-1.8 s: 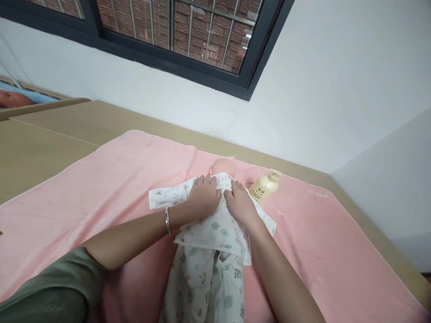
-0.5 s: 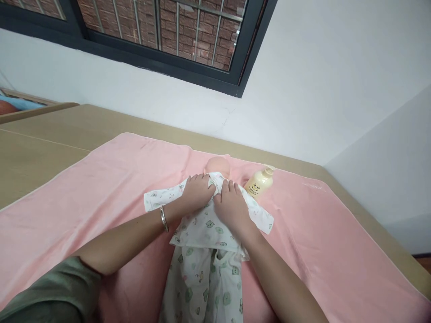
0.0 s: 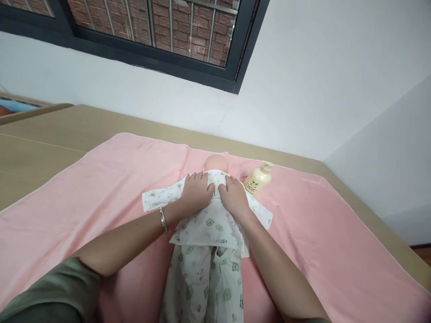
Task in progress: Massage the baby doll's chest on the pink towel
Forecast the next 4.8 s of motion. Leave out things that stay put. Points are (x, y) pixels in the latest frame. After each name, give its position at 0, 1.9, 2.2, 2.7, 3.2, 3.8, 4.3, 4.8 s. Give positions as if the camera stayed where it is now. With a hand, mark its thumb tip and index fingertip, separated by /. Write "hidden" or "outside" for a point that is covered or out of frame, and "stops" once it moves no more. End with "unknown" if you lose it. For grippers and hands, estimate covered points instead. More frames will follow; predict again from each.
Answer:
left hand: (209, 183)/(208, 180) (213, 191)/(214, 182) (210, 184)/(210, 184) (212, 194)/(215, 190) (213, 191)/(214, 185) (211, 183)/(209, 177) stops

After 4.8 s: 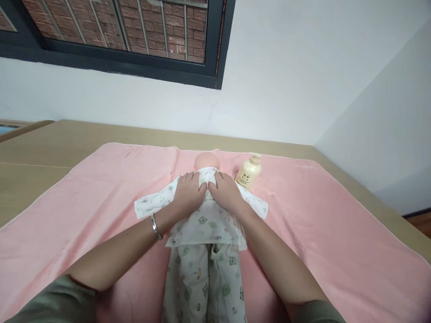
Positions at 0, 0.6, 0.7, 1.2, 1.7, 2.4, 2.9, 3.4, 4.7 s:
left hand: (202, 181)/(201, 177) (202, 181)/(200, 175) (202, 181)/(200, 174) (202, 181)/(201, 179) (202, 181)/(200, 176) (200, 181)/(199, 171) (211, 181)/(214, 169) (231, 145)/(239, 150) (200, 144)/(220, 147)
right hand: (211, 181)/(211, 179) (211, 179)/(212, 176) (211, 179)/(213, 177) (213, 179)/(213, 168) (211, 180)/(212, 168) (207, 183)/(205, 176) (215, 179)/(211, 170) (256, 162)/(257, 148) (244, 162)/(247, 154)

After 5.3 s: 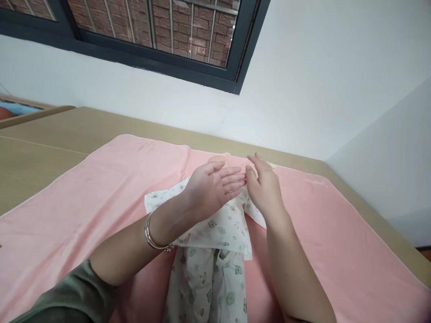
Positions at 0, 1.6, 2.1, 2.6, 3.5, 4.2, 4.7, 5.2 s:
left hand: (226, 160)/(241, 165) (229, 189)/(272, 189) (221, 197)/(263, 186) (202, 176)/(229, 155) (209, 166)/(213, 161) (207, 179)/(211, 172) (212, 181)/(211, 184) (216, 187)/(213, 178)
right hand: (246, 166)/(245, 155) (209, 273)/(250, 191) (200, 275)/(245, 206) (166, 320)/(216, 214) (221, 189)/(215, 179) (213, 190)/(209, 179) (220, 188)/(226, 179) (224, 184)/(225, 181)

